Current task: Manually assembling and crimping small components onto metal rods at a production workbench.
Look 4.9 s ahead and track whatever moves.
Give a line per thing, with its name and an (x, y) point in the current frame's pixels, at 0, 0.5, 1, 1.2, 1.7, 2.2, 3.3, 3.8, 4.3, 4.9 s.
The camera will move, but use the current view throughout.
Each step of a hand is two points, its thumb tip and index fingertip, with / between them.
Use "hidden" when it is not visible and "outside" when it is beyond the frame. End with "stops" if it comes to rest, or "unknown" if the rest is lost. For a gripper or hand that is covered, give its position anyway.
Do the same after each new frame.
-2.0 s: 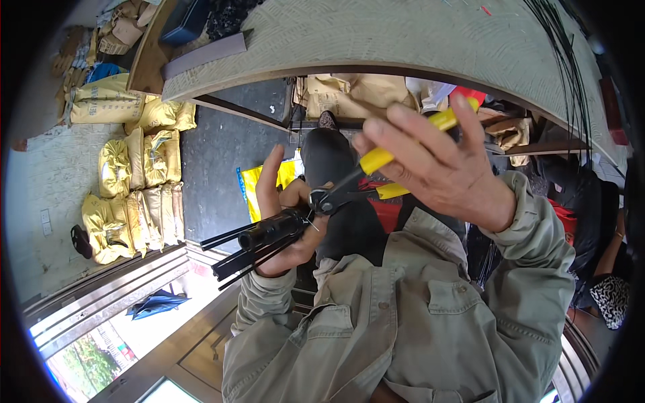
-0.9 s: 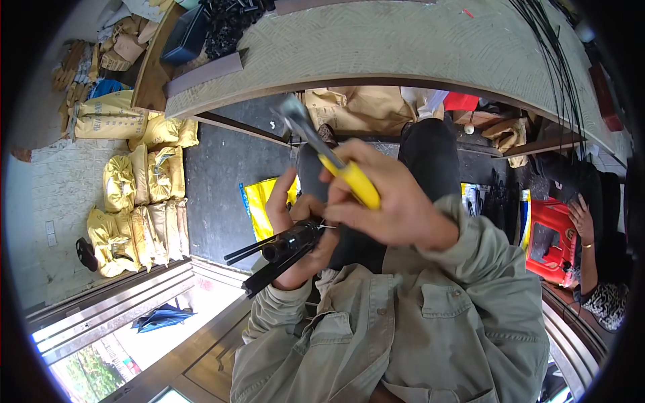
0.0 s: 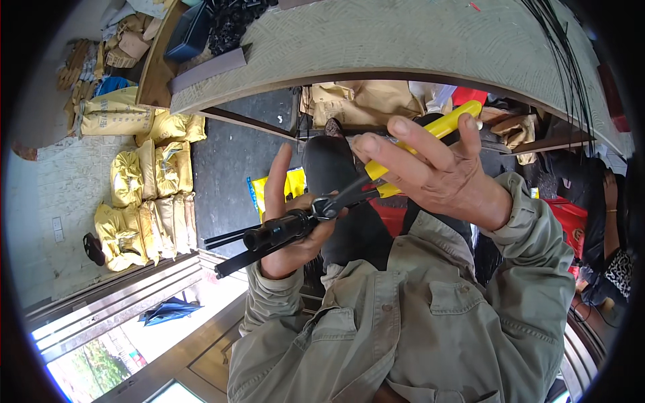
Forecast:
yellow-handled end-cutting pliers: (378, 179) (379, 194) (393, 221) (392, 229) (382, 188) (406, 207) outside outside (337, 50) (416, 151)
bundle of black umbrella ribs with runner: (270, 238) (277, 232) (288, 242) (287, 241) (279, 223) (291, 191) (274, 158) (267, 158) (265, 168) (320, 221)
left hand: (335, 212)/(278, 151) (335, 212)/(286, 156) (345, 258)/(343, 194) (339, 269)/(352, 204) (338, 242)/(332, 181) (272, 215)/(349, 174) (264, 159)/(306, 140) (255, 159)/(300, 139) (255, 173)/(304, 132) (325, 233)/(363, 184)
right hand: (391, 160)/(362, 145) (406, 195)/(393, 179) (421, 232)/(405, 190) (443, 268)/(405, 223) (427, 190)/(398, 162) (435, 244)/(429, 228) outside outside (331, 71)/(333, 58) (365, 182)/(376, 179)

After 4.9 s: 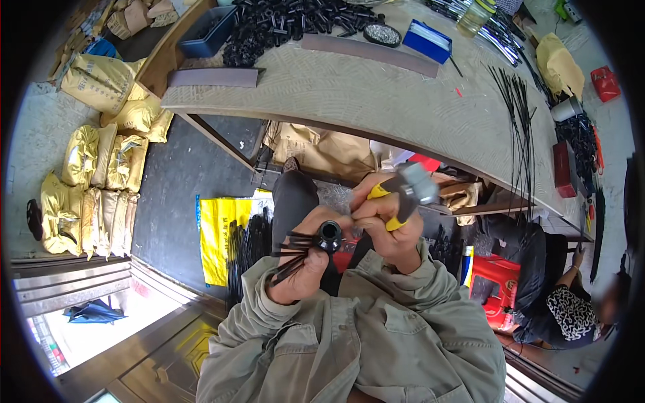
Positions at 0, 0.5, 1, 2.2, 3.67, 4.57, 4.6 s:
yellow-handled end-cutting pliers: (395, 201) (409, 229) (403, 219) (384, 218) (356, 240) (362, 247) (361, 247)
bundle of black umbrella ribs with runner: (313, 245) (333, 266) (324, 267) (291, 252) (272, 250) (266, 244) (267, 244)
left hand: (325, 254)/(349, 221) (353, 278)/(357, 241) (343, 278)/(355, 242) (303, 267)/(327, 231) (280, 259)/(314, 221) (268, 253)/(308, 236) (266, 253)/(307, 237)
right hand: (350, 220)/(358, 218) (358, 265)/(363, 251) (359, 262)/(359, 251) (354, 237)/(353, 225) (376, 240)/(375, 226) (377, 268)/(368, 254) (376, 269)/(366, 255)

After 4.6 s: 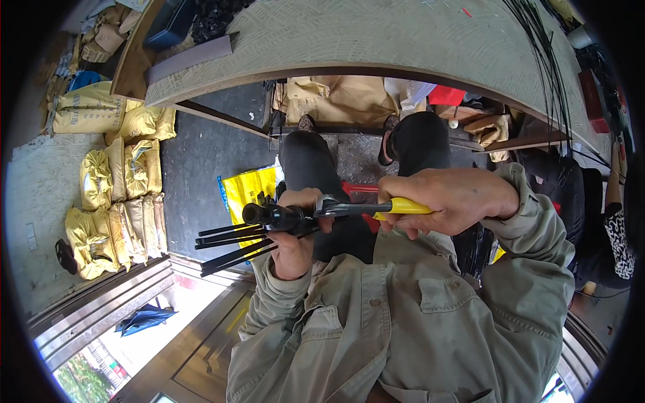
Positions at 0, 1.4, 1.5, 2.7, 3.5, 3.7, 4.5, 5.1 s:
yellow-handled end-cutting pliers: (385, 208) (411, 214) (401, 209) (412, 29) stops
bundle of black umbrella ribs with runner: (270, 224) (305, 246) (293, 236) (383, 148) (346, 163) (301, 135) (279, 131) (379, 82)
small round black plastic notch cap: hidden hidden hidden hidden hidden hidden (246, 18) (378, 46)
left hand: (268, 237)/(320, 205) (319, 258)/(342, 202) (306, 246)/(333, 192) (380, 170)/(359, 118) (350, 168)/(357, 146) (318, 157)/(323, 136) (303, 135)/(299, 114) (402, 96)/(384, 65)
right hand: (406, 231)/(392, 216) (438, 226)/(423, 207) (424, 230)/(412, 207) (359, 159)/(354, 154) (364, 173)/(364, 154) (297, 45)/(296, 45) (252, 19)/(247, 2) (401, 52)/(393, 34)

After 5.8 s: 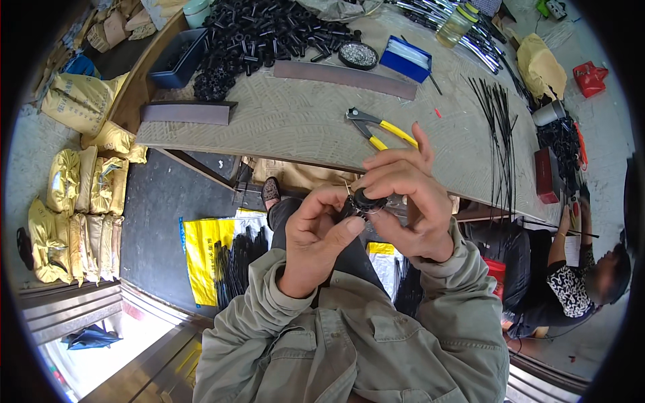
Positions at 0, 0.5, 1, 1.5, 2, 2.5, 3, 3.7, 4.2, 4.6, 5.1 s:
yellow-handled end-cutting pliers: (381, 131) (381, 131) (381, 131) (381, 131) (381, 131) (381, 131) (381, 131) (381, 135) (353, 194) (350, 230) (342, 253)
bundle of black umbrella ribs with runner: (353, 210) (340, 225) (284, 254) (275, 288) (270, 261) (256, 258) (263, 290) (272, 260) (273, 256) (277, 260) (276, 263)
small round black plastic notch cap: (369, 198) (349, 219) (286, 246) (276, 285) (273, 259) (253, 255) (261, 290) (268, 257) (271, 253) (274, 257) (273, 261)
left hand: (362, 224)/(351, 200) (341, 237)/(331, 207) (285, 261)/(283, 241) (269, 295)/(275, 274) (269, 267)/(271, 248) (263, 259)/(246, 231) (285, 296)/(267, 261) (269, 282)/(292, 252) (264, 271)/(297, 255) (261, 276)/(293, 244) (270, 277)/(287, 249)
right hand: (367, 208)/(373, 194) (350, 237)/(355, 218) (290, 270)/(307, 250) (299, 301)/(302, 279) (285, 267)/(292, 250) (273, 264)/(271, 241) (287, 278)/(277, 267) (393, 149)/(404, 134) (354, 214)/(349, 204) (368, 206)/(354, 207) (351, 244)/(350, 240)

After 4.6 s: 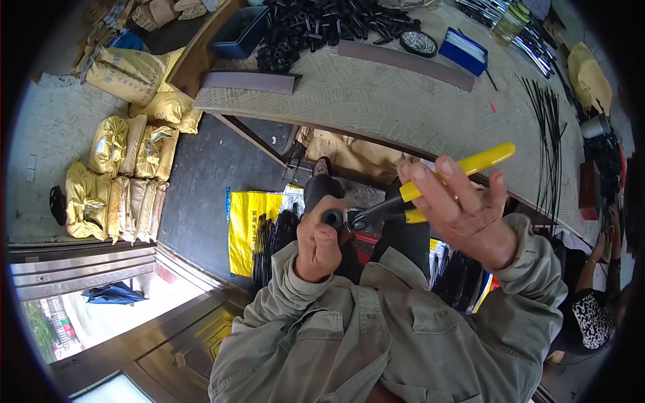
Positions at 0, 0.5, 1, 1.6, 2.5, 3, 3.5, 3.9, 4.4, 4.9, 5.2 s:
yellow-handled end-cutting pliers: (408, 201) (396, 226) (397, 262) (410, 257) (389, 232) (381, 255) (439, 47) (416, 26) (415, 51) (388, 182) (420, 201)
bundle of black umbrella ribs with runner: (334, 222) (332, 226) (339, 253) (352, 251) (338, 230) (351, 208) (357, 202) (335, 192) (315, 182) (347, 234) (352, 246)
small round black plastic notch cap: (332, 219) (330, 222) (335, 252) (349, 248) (335, 227) (350, 204) (356, 199) (334, 190) (315, 179) (345, 231) (352, 242)
left hand: (319, 232)/(350, 211) (325, 236)/(343, 215) (358, 289)/(369, 236) (366, 284)/(378, 230) (336, 241)/(352, 203) (329, 203)/(378, 199) (345, 197)/(371, 188) (329, 188)/(356, 181) (301, 173)/(342, 175) (333, 236)/(364, 210) (342, 251)/(369, 222)
right hand: (427, 181)/(416, 177) (406, 219)/(406, 214) (422, 280)/(405, 250) (429, 272)/(419, 247) (405, 242)/(400, 224) (400, 274)/(389, 300) (428, 71)/(431, 65) (419, 43)/(425, 39) (406, 85)/(406, 86) (362, 238)/(363, 222) (362, 251)/(368, 235)

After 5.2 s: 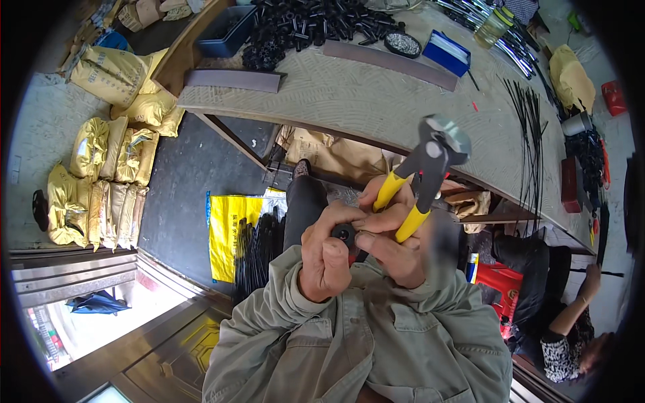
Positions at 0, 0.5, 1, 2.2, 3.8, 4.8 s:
yellow-handled end-cutting pliers: (411, 189) (395, 198) (390, 211) (324, 215) (320, 209) (357, 225)
bundle of black umbrella ribs with runner: (344, 239) (321, 238) (315, 239) hidden (273, 239) (286, 238)
small round black plastic notch cap: (343, 235) (319, 234) (313, 236) hidden (271, 236) (283, 234)
left hand: (335, 242)/(359, 215) (303, 243)/(339, 214) (291, 243)/(333, 215) (286, 241)/(315, 208) (239, 245)/(294, 225) (258, 247)/(310, 217)
right hand: (353, 244)/(359, 227) (335, 245)/(337, 233) (325, 242)/(327, 231) (318, 232)/(319, 224) (280, 245)/(285, 222) (381, 215)/(368, 204)

